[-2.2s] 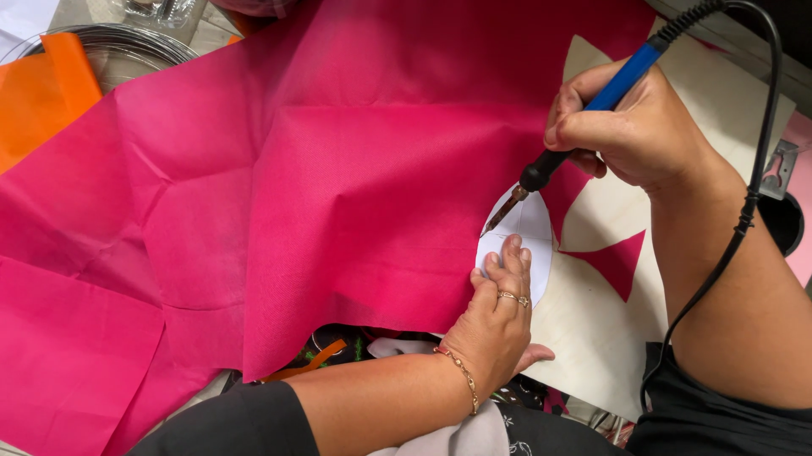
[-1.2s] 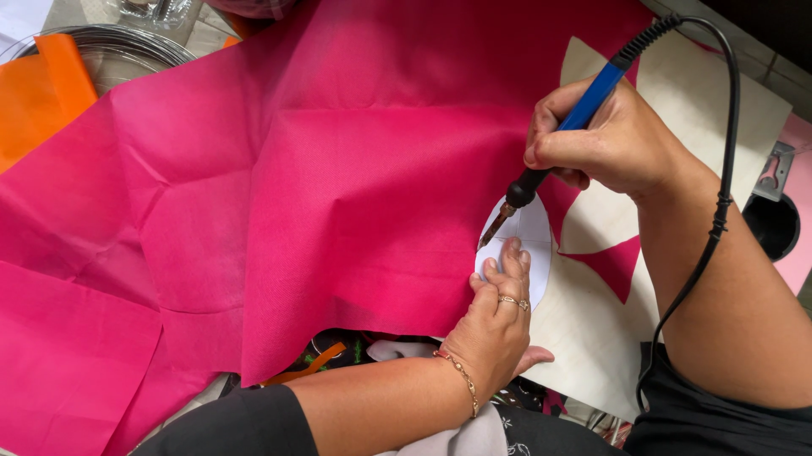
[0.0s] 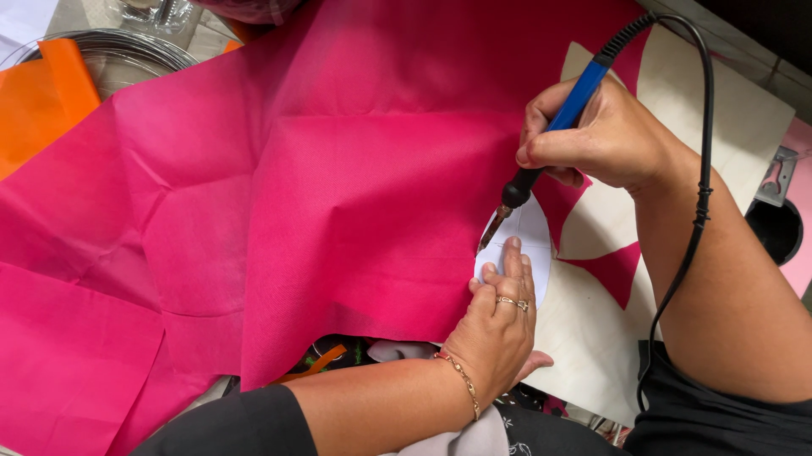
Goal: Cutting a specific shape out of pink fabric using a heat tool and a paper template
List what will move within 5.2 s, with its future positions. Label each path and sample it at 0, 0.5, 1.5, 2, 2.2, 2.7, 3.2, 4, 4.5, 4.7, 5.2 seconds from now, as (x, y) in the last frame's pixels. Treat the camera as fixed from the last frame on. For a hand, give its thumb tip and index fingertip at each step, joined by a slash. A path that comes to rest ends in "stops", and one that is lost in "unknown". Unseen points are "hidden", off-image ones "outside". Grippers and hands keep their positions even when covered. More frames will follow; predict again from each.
blue and black soldering iron: (552, 134) (555, 130) (564, 118) (569, 114) (570, 113) (574, 109) (577, 105) (586, 97) (590, 96) (594, 94) (602, 91)
left hand: (551, 359)/(524, 259) (552, 360)/(524, 259) (554, 359)/(526, 260) (562, 367)/(527, 260) (564, 368)/(525, 261) (571, 360)/(524, 263) (580, 351)/(530, 247) (577, 346)/(529, 244) stops
right hand: (526, 157)/(543, 162) (528, 153)/(544, 157) (541, 139)/(551, 144) (544, 135)/(559, 142) (546, 134)/(559, 140) (547, 131)/(564, 137) (552, 127)/(567, 130) (558, 121)/(573, 121) (565, 118)/(574, 124) (567, 115)/(577, 122) (573, 111)/(587, 118)

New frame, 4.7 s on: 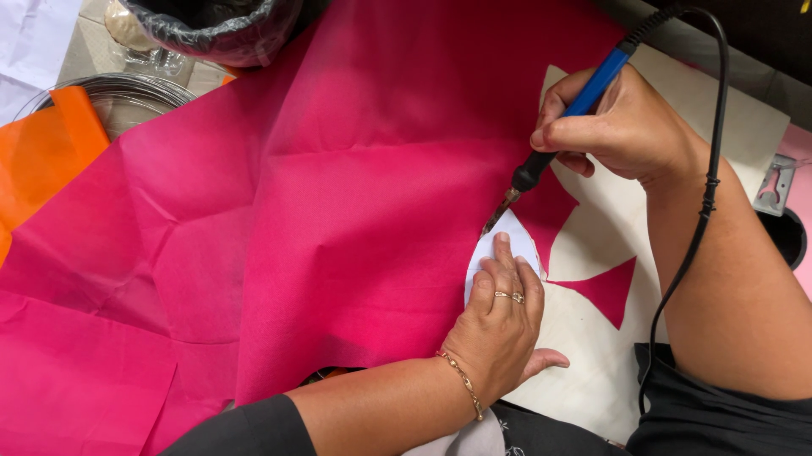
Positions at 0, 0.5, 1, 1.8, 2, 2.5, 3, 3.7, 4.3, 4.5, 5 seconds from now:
blue and black soldering iron: (565, 118) (572, 115) (577, 113) (587, 108) (590, 107) (599, 105) (605, 102) (610, 102) stops
left hand: (568, 360)/(517, 260) (568, 360)/(519, 260) (570, 359)/(519, 258) (569, 354)/(522, 253) (569, 353)/(522, 252) (569, 354)/(523, 252) (571, 351)/(525, 249) stops
right hand: (540, 139)/(550, 145) (546, 135)/(560, 141) (550, 131)/(562, 140) (561, 129)/(575, 136) (564, 128)/(574, 133) (573, 123)/(579, 132) (579, 122)/(583, 128) (590, 121)/(587, 125) (586, 118)/(593, 125) stops

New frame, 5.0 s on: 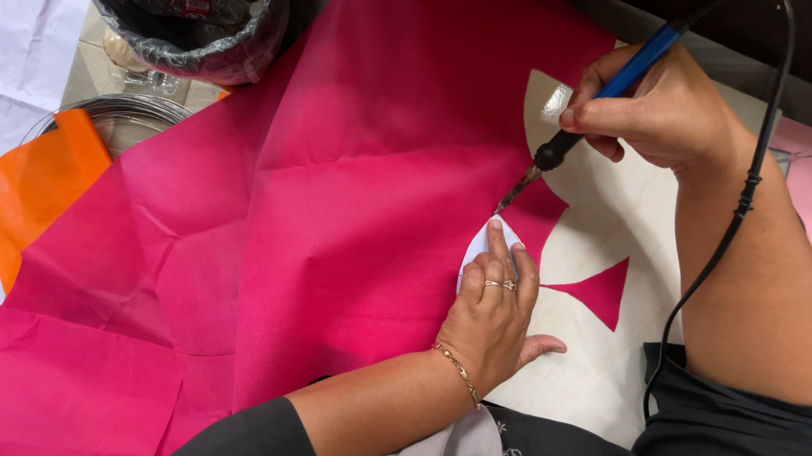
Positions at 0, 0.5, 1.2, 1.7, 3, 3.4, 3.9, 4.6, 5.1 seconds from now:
blue and black soldering iron: (595, 101) (598, 100) (602, 97) (803, 165) outside outside (433, 435) (437, 417) (436, 410)
left hand: (566, 349)/(514, 247) (566, 349)/(514, 245) (566, 350)/(515, 248) (502, 289)/(518, 242) (486, 276)/(508, 241) (488, 275)/(518, 243) (520, 231)/(531, 245) stops
right hand: (569, 119)/(575, 123) (572, 119)/(578, 123) (572, 116)/(587, 127) (809, 144)/outside outside (448, 442)/(446, 435) (425, 402)/(432, 406) (432, 390)/(436, 390) (431, 384)/(436, 381)

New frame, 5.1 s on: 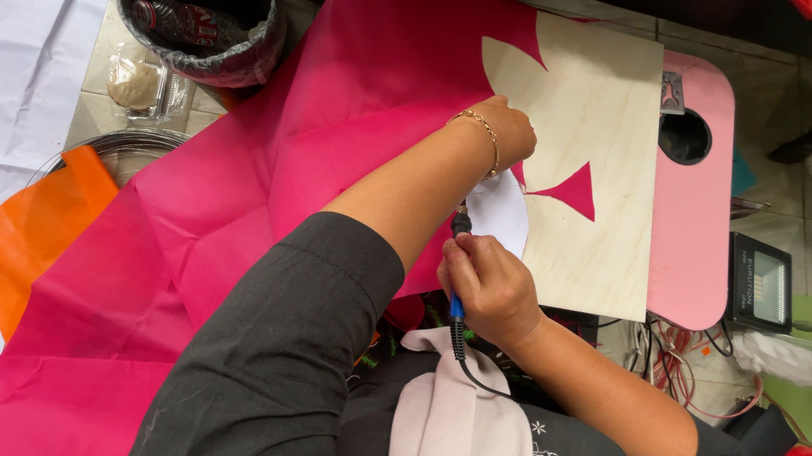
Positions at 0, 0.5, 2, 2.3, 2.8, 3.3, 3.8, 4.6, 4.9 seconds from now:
blue and black soldering iron: (458, 272) (460, 278) (470, 299) (471, 303) (478, 309) (485, 310) (491, 309) (495, 313) (499, 316)
left hand: (491, 151)/(502, 164) (492, 152)/(501, 166) (479, 159)/(493, 168) (463, 175)/(477, 175) (467, 173)/(480, 174) (465, 185)/(487, 169) (468, 179)/(486, 169) stops
right hand: (450, 251)/(453, 249) (450, 256)/(454, 256) (459, 275)/(463, 280) (463, 280)/(463, 276) (467, 283)/(468, 277) (475, 284)/(474, 280) (478, 283)/(480, 277) (482, 286)/(483, 282) (483, 289)/(485, 285)

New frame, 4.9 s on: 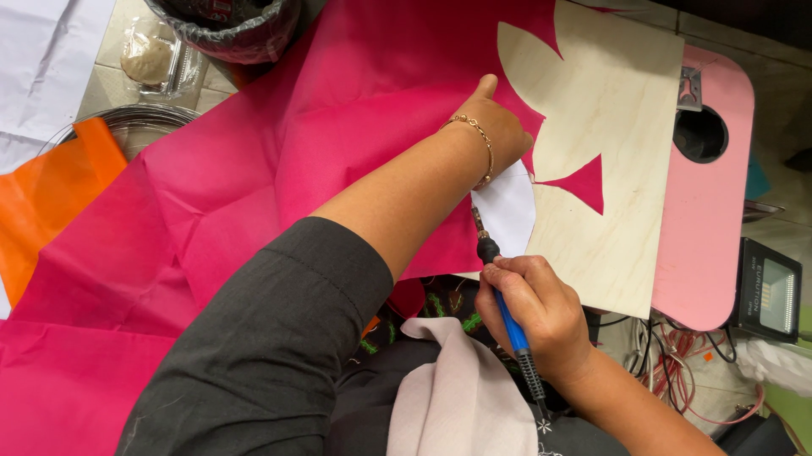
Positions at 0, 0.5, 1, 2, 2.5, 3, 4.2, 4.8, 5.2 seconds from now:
blue and black soldering iron: (502, 301) (508, 302) (510, 307) (517, 312) (522, 315) (528, 319) (537, 323) (547, 325) (548, 325)
left hand: (481, 163)/(497, 157) (473, 190)/(501, 155) (473, 177)/(498, 155) (474, 189)/(503, 153) (469, 184)/(499, 157) (469, 188)/(501, 157) (472, 193)/(505, 164) (470, 194)/(503, 169) (478, 181)/(493, 189)
right hand: (488, 274)/(490, 269) (491, 276)/(494, 269) (492, 280)/(497, 274) (497, 286)/(503, 280) (501, 290)/(506, 283) (504, 293)/(511, 285) (512, 298)/(519, 290) (519, 299)/(526, 293) (522, 300)/(527, 294)

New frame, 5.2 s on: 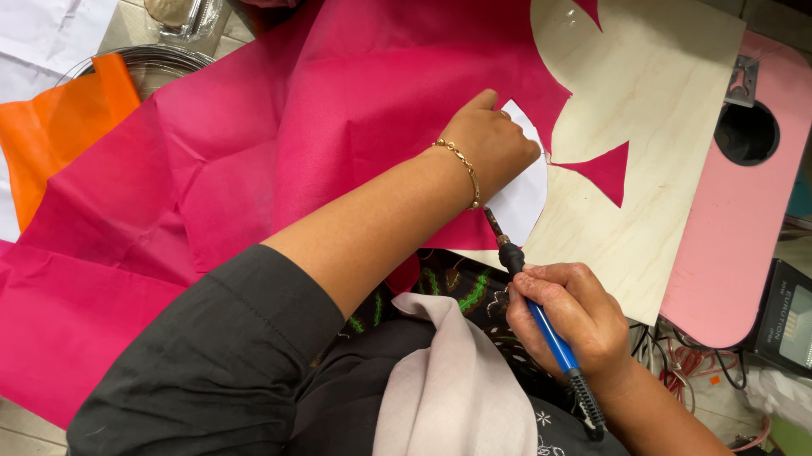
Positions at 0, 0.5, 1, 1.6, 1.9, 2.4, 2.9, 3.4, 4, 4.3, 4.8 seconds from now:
blue and black soldering iron: (538, 315) (544, 315) (545, 315) (548, 313) (551, 313) (557, 317) (564, 321) (560, 316) (570, 326) (563, 318) (562, 316)
left hand: (490, 158)/(505, 169) (491, 161)/(503, 171) (477, 177)/(513, 163) stops
right hand: (514, 285)/(520, 279) (515, 286)/(525, 278) (518, 285)/(527, 279) (519, 280)/(527, 277) (523, 282)/(531, 278) (525, 289)/(536, 283) (535, 292)/(543, 287) (530, 288)/(539, 283) (539, 299)/(545, 294) (534, 289)/(541, 286) (535, 288)/(541, 283)

